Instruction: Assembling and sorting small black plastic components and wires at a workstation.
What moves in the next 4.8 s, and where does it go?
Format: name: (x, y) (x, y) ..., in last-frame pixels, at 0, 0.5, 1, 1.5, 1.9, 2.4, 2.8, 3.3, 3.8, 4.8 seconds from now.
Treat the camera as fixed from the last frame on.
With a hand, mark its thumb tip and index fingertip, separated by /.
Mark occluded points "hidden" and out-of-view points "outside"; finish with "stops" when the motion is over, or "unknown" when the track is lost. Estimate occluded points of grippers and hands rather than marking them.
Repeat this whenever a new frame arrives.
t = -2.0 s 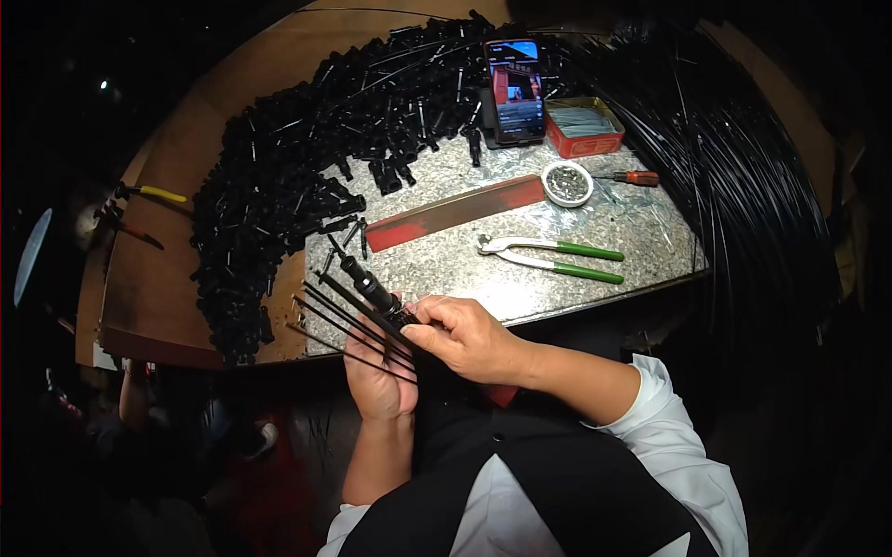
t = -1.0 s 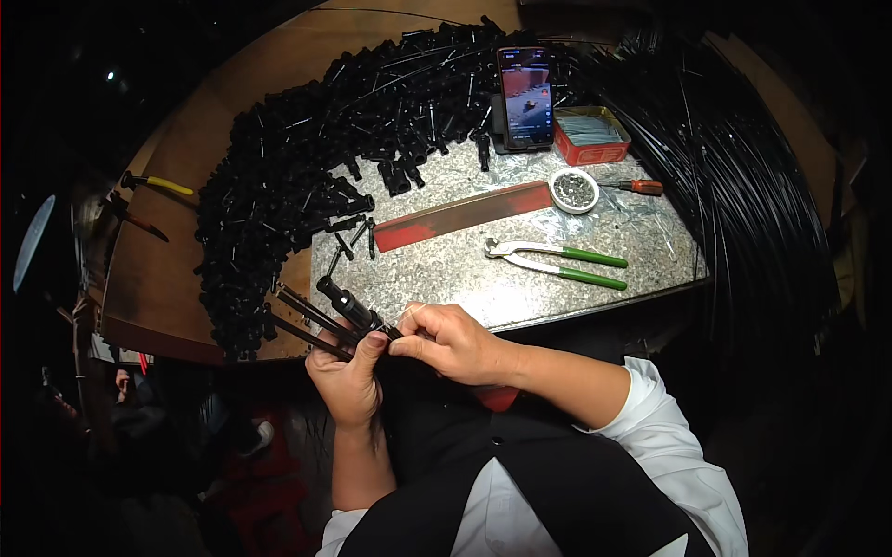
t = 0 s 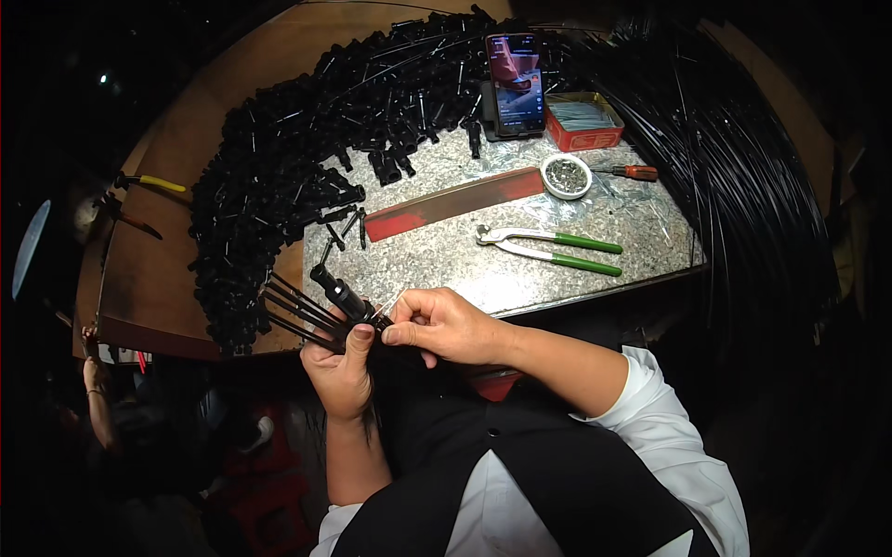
black umbrella rib and runner assembly: (351, 312) (355, 311) (328, 315) (320, 325) (320, 333) (331, 336) (311, 338) (325, 340) (344, 352) (376, 351)
green-handled pincers: (545, 248) (545, 248) (545, 248) (545, 248) (545, 248) (545, 248) (540, 244) (542, 244) (498, 290) (486, 381)
left hand: (366, 321)/(356, 303) (373, 324)/(365, 297) (367, 317)/(335, 296) (359, 326)/(343, 320) (362, 331)/(343, 324) (374, 333)/(355, 321) (352, 331)/(348, 328) (370, 329)/(362, 334) (404, 367)/(372, 336) (414, 396)/(419, 340)
right hand: (385, 334)/(404, 336) (391, 337)/(410, 338) (366, 331)/(388, 334) (371, 337)/(381, 334) (367, 339)/(376, 333) (388, 345)/(387, 322) (542, 261)/(558, 243) (555, 265)/(572, 251) (524, 295)/(536, 282) (517, 418)/(509, 404)

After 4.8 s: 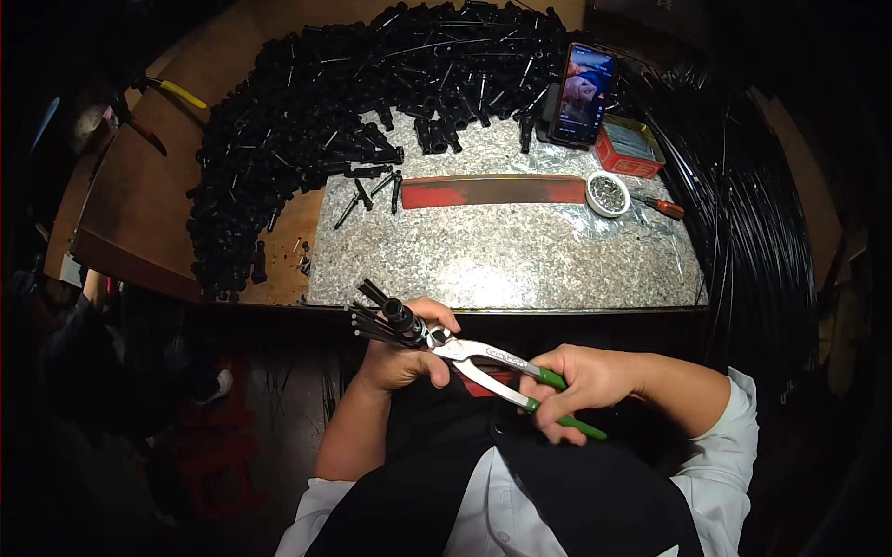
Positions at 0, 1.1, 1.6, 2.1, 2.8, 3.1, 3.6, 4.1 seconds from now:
black umbrella rib and runner assembly: (403, 326) (411, 303) (396, 302) (408, 295) (424, 299) (419, 301) (422, 308) (445, 307)
green-handled pincers: (510, 376) (517, 343) (510, 333) (522, 346) (526, 329) (525, 339) (544, 335) (545, 337)
left hand: (443, 381)/(446, 322) (459, 359)/(444, 313) (456, 345)/(433, 308) (469, 343)/(446, 308) (477, 358)/(447, 301) (456, 357)/(439, 295) (472, 370)/(443, 298) (497, 356)/(447, 308)
right hand: (538, 418)/(528, 402) (544, 361)/(546, 346) (536, 370)/(537, 332) (542, 384)/(542, 344) (552, 361)/(550, 324) (543, 375)/(548, 354) (586, 353)/(577, 307) (584, 345)/(578, 310)

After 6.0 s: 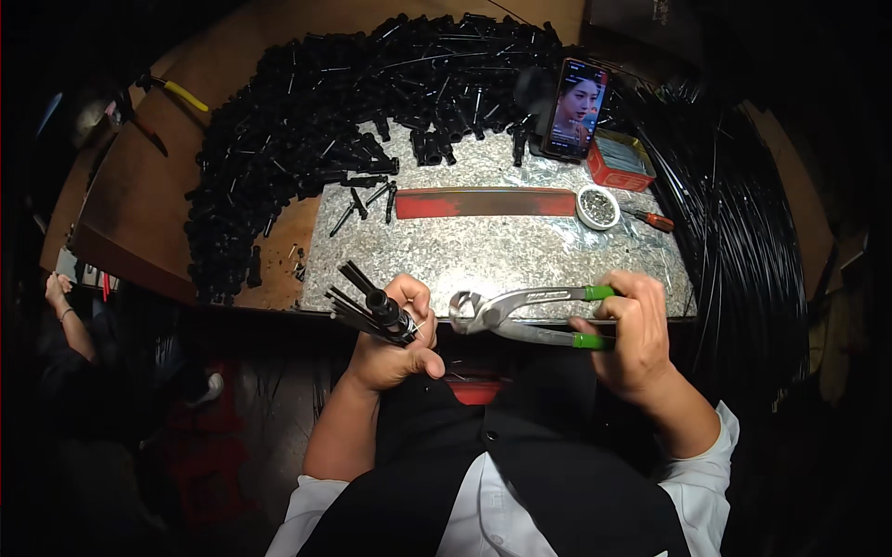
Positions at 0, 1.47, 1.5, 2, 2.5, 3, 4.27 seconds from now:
black umbrella rib and runner assembly: (387, 316) (422, 358) (427, 361) (414, 336) (419, 321) (429, 319) (432, 319)
green-handled pincers: (555, 315) (529, 392) (530, 394) (520, 356) (519, 378) (523, 377) (532, 375)
left hand: (441, 363)/(416, 309) (450, 411)/(463, 346) (451, 413)/(466, 348) (449, 388)/(456, 328) (455, 378)/(460, 328) stops
right hand: (578, 322)/(603, 313) (565, 422)/(560, 404) (570, 428)/(560, 412) (552, 387)/(546, 349) (540, 428)/(538, 384) (547, 403)/(544, 406) (559, 413)/(548, 395)

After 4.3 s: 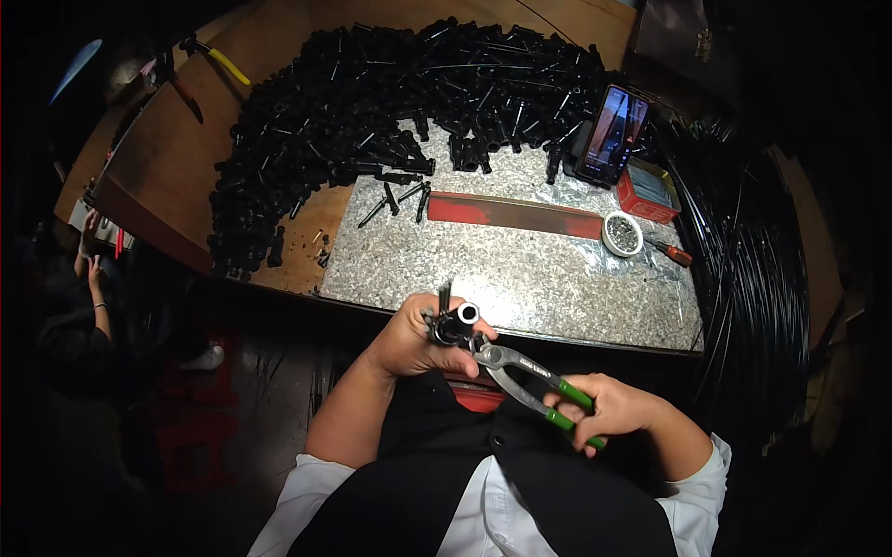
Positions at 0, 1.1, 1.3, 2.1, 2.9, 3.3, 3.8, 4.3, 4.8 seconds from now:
black umbrella rib and runner assembly: (454, 323) (452, 312) (451, 316) (467, 331) (445, 317) (401, 298) (430, 314) (416, 318) (408, 318)
green-handled pincers: (541, 390) (530, 379) (532, 376) (546, 369) (532, 372) (555, 338) (631, 287) (625, 228) (604, 232)
left hand: (473, 380)/(485, 334) (464, 381)/(499, 316) (480, 388)/(494, 322) (496, 394)/(501, 325) (487, 379)/(490, 315) (456, 347)/(459, 283) (491, 355)/(468, 291) (472, 366)/(456, 289) (455, 362)/(445, 281)
right hand: (562, 430)/(553, 412) (548, 416)/(528, 388) (547, 411)/(525, 364) (562, 399)/(545, 344) (546, 405)/(531, 358) (556, 389)/(556, 338) (617, 312)/(618, 307) (631, 249)/(640, 251) (625, 257)/(627, 253)

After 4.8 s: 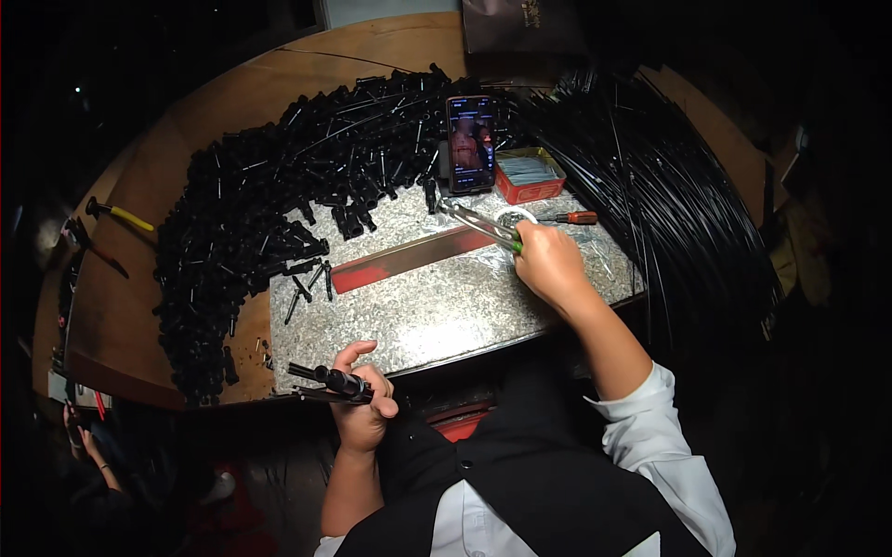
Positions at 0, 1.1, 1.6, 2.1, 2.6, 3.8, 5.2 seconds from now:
black umbrella rib and runner assembly: (346, 387) (346, 389) (351, 388) (380, 381) (390, 384) (394, 390) (404, 379)
green-handled pincers: (498, 234) (493, 219) (494, 205) (488, 312) (470, 351) (470, 356) (475, 346)
left hand: (395, 409)/(368, 343) (408, 399)/(369, 349) (412, 399)/(373, 348) (432, 412)/(398, 338) (444, 412)/(404, 338) (442, 420)/(404, 341) (444, 420)/(414, 346)
right hand: (526, 246)/(527, 243) (518, 227)/(518, 224) (514, 224)/(518, 217) (437, 359)/(434, 352) (423, 385)/(419, 378) stops

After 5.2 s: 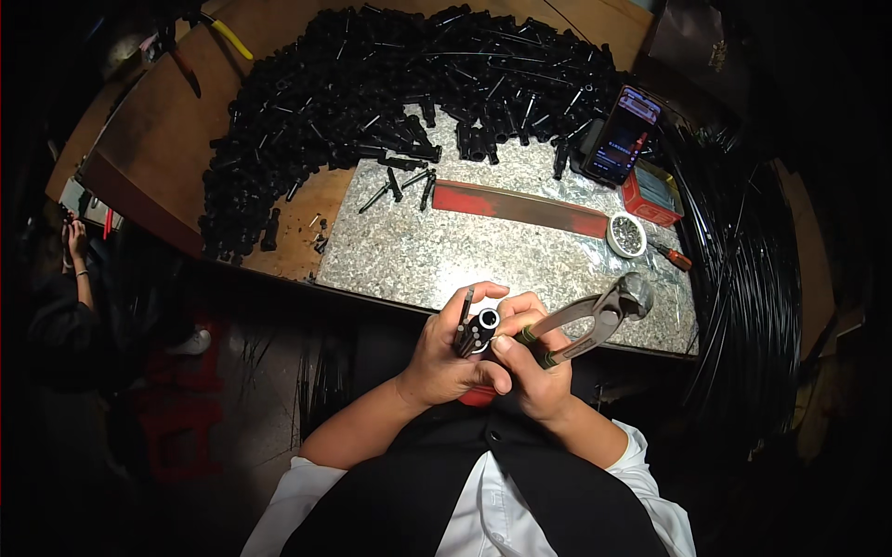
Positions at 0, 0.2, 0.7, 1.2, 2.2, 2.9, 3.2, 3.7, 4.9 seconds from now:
green-handled pincers: (569, 331) (567, 328) (569, 340) (565, 344) (563, 354) (563, 370) (548, 388) (554, 382) (522, 358)
left hand: (505, 392)/(497, 299) (501, 388)/(510, 326) (507, 387)/(498, 303) (510, 390)/(492, 290) (512, 387)/(497, 299) (512, 389)/(497, 303) (514, 391)/(501, 308) (513, 390)/(500, 305) (507, 381)/(491, 300)

